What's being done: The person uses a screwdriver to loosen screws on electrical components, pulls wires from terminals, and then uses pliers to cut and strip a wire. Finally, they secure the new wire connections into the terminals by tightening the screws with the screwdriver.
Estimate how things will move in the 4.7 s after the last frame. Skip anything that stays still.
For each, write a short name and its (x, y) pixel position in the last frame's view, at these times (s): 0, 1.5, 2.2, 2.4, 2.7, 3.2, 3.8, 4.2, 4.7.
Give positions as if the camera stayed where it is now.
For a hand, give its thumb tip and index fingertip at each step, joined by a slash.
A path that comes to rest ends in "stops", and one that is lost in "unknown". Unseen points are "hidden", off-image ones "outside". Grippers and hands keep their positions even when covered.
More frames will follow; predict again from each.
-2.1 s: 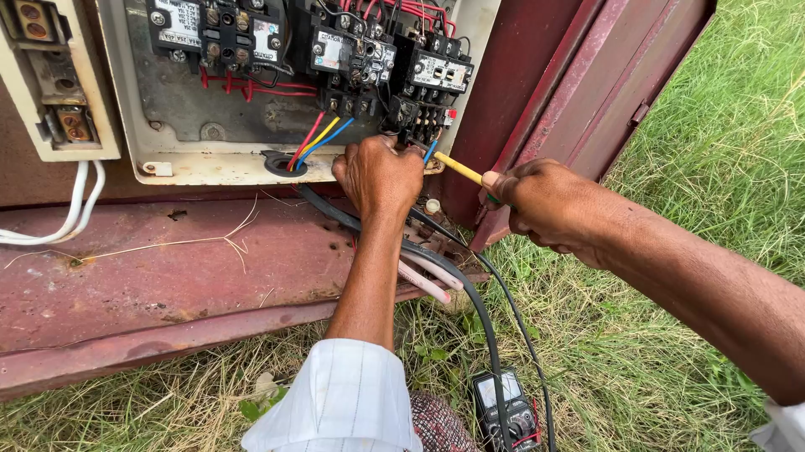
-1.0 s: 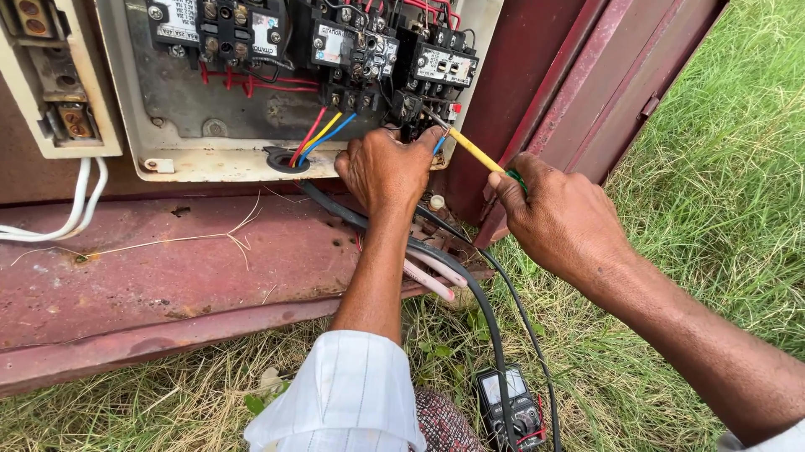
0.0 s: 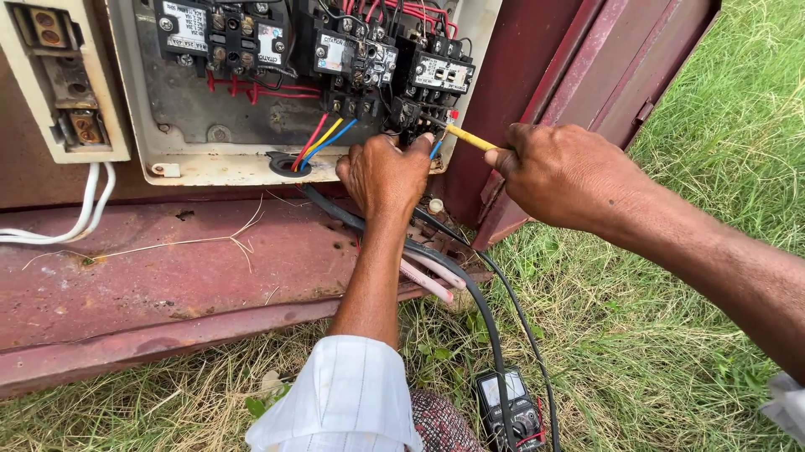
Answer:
yellow screwdriver with green handle: (488, 147) (453, 173) (449, 167) (443, 166) (442, 163) (459, 159) stops
bunch of red, yellow and blue wires: (434, 149) (414, 168) (416, 171) (416, 169) (415, 168) (418, 172) (419, 163) stops
left hand: (429, 142)/(407, 163) (408, 191)/(396, 182) (392, 188)/(410, 174) (397, 187)/(408, 177) (397, 183)/(407, 167) (407, 200)/(410, 174) (408, 202)/(404, 174) (419, 173)/(408, 165) (420, 178)/(425, 163)
right hand: (486, 152)/(515, 166) (434, 175)/(422, 165) (429, 167)/(420, 161) (429, 161)/(417, 163) (428, 159)/(430, 159) (436, 158)/(444, 153) (431, 159)/(434, 154) (437, 151)/(437, 151) (439, 153)/(442, 151)

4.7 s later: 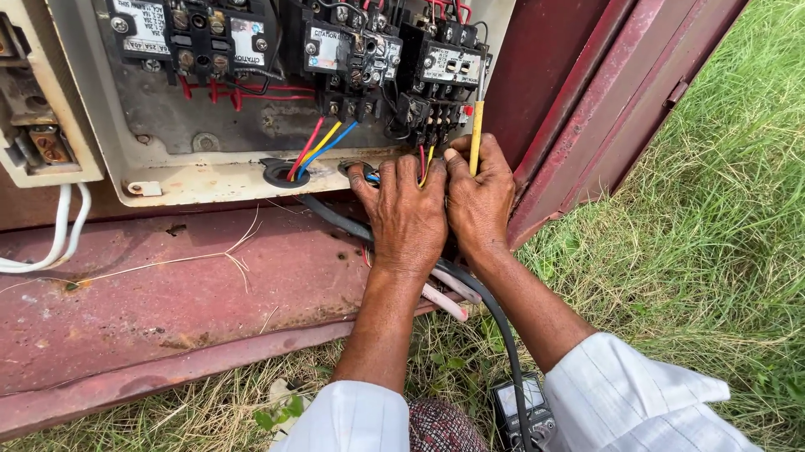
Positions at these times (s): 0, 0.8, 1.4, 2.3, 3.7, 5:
yellow screwdriver with green handle: (474, 157) (489, 193) (508, 200) (507, 194) (509, 182) (516, 173)
bunch of red, yellow and blue wires: (426, 164) (422, 158) (419, 152) stops
left hand: (429, 180)/(435, 163) (445, 169)/(434, 169) (442, 162)/(429, 165) (436, 158)/(426, 161) (437, 158)/(427, 158) (437, 175)/(426, 165)
right hand: (451, 152)/(454, 149) (488, 212)/(486, 192) (519, 230)/(516, 195) (526, 230)/(520, 188) (519, 188)/(522, 183) (537, 186)/(547, 180)

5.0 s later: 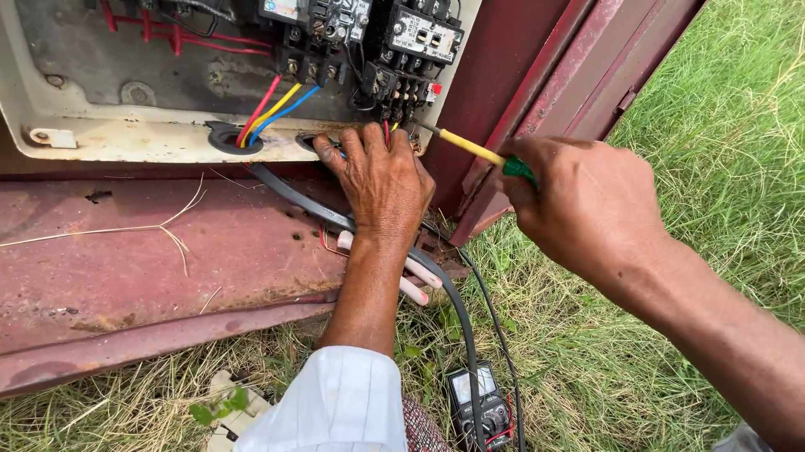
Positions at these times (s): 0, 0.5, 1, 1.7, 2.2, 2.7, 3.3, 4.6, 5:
yellow screwdriver with green handle: (488, 156) (484, 160) (484, 162) (491, 178) (440, 149) (435, 137) (440, 125) stops
right hand: (508, 169)/(516, 165) (507, 181)/(530, 185) (498, 186)/(525, 180) (495, 201)/(510, 201) (421, 167)/(418, 161) (412, 148)/(408, 139) (415, 137)/(413, 126) (414, 137)/(414, 128) (411, 143)/(410, 133)

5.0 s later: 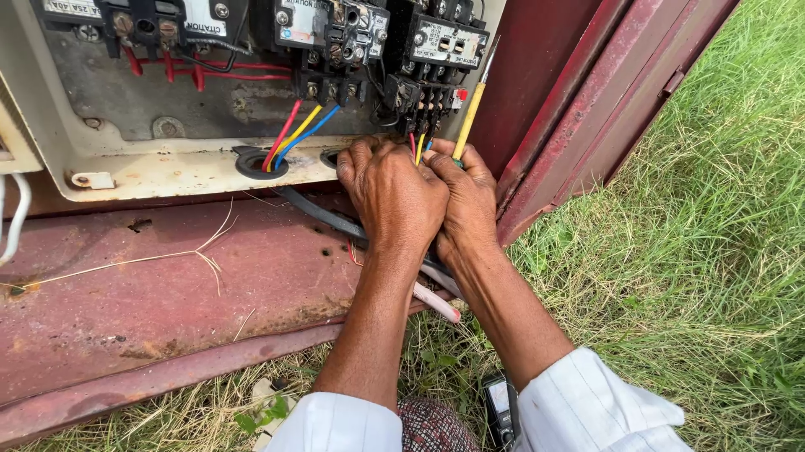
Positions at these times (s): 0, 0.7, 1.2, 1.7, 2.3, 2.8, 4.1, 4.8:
yellow screwdriver with green handle: (464, 134) (465, 135) (477, 186) (495, 208) (504, 199) (518, 179) (524, 171) (525, 169)
right hand: (433, 153)/(432, 142) (434, 151)/(430, 139) (479, 213)/(457, 208) (497, 235)/(501, 212) (523, 218)/(511, 203) (533, 199)/(538, 181) (533, 193)/(578, 198) (535, 186)/(574, 182)

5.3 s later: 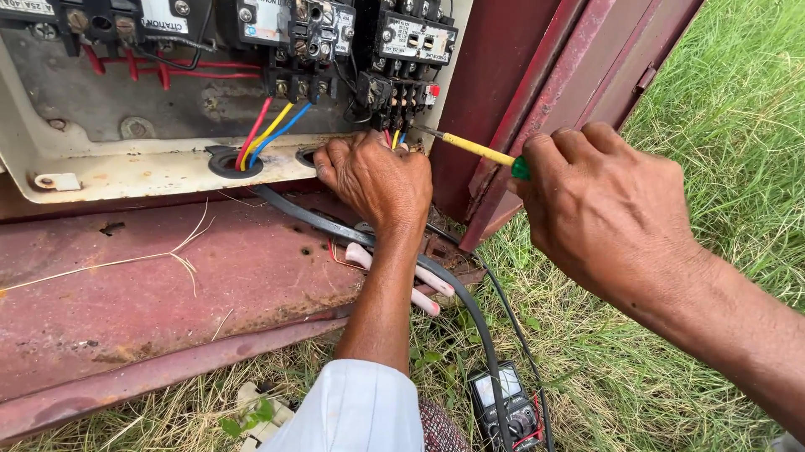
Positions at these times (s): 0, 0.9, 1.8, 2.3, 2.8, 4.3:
yellow screwdriver with green handle: (498, 157) (484, 169) (487, 167) (486, 160) (490, 163) (486, 181)
left hand: (397, 153)/(392, 148) (409, 133)/(389, 146) (410, 134)/(388, 145) (411, 135)/(391, 145) (412, 134)/(388, 144) (380, 183)/(374, 162)
right hand: (512, 177)/(552, 169) (518, 184)/(538, 206) (512, 167)/(507, 200) (505, 171)/(522, 184) (502, 192)/(536, 186) (492, 197)/(511, 214)

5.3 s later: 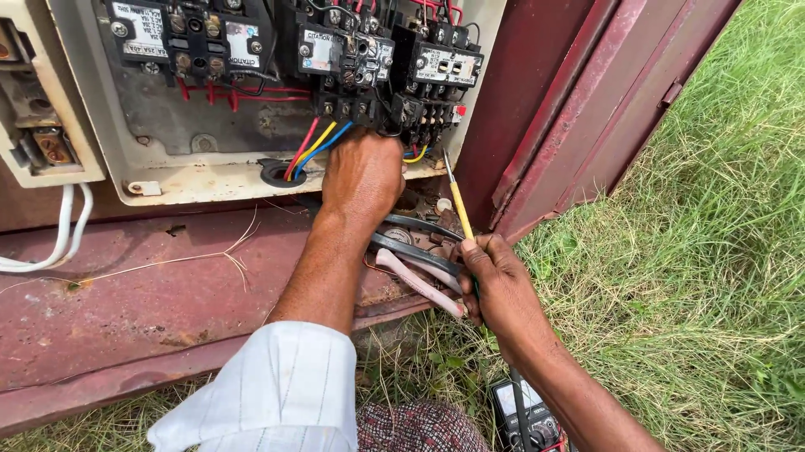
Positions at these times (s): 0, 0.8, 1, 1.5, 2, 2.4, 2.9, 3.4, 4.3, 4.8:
yellow screwdriver with green handle: (465, 225) (471, 234) (476, 220) (482, 204) (492, 180) (494, 178) (494, 171) (499, 182) (504, 183) (505, 167)
left hand: (383, 163)/(386, 165) (379, 168)/(385, 165) (421, 170)/(388, 167) (426, 156)/(388, 161) (427, 156)/(390, 163) (429, 162)/(393, 164) (426, 159)/(401, 167) (437, 159)/(402, 164) (441, 153)/(402, 161) (442, 151)/(402, 162)
right hand: (469, 245)/(458, 261) (478, 260)/(463, 252) (471, 247)/(481, 209) (495, 247)/(494, 207) (530, 209)/(504, 172) (522, 210)/(511, 160) (496, 197)/(533, 182) (501, 201)/(524, 187) (528, 215)/(518, 176) (540, 207)/(526, 156)

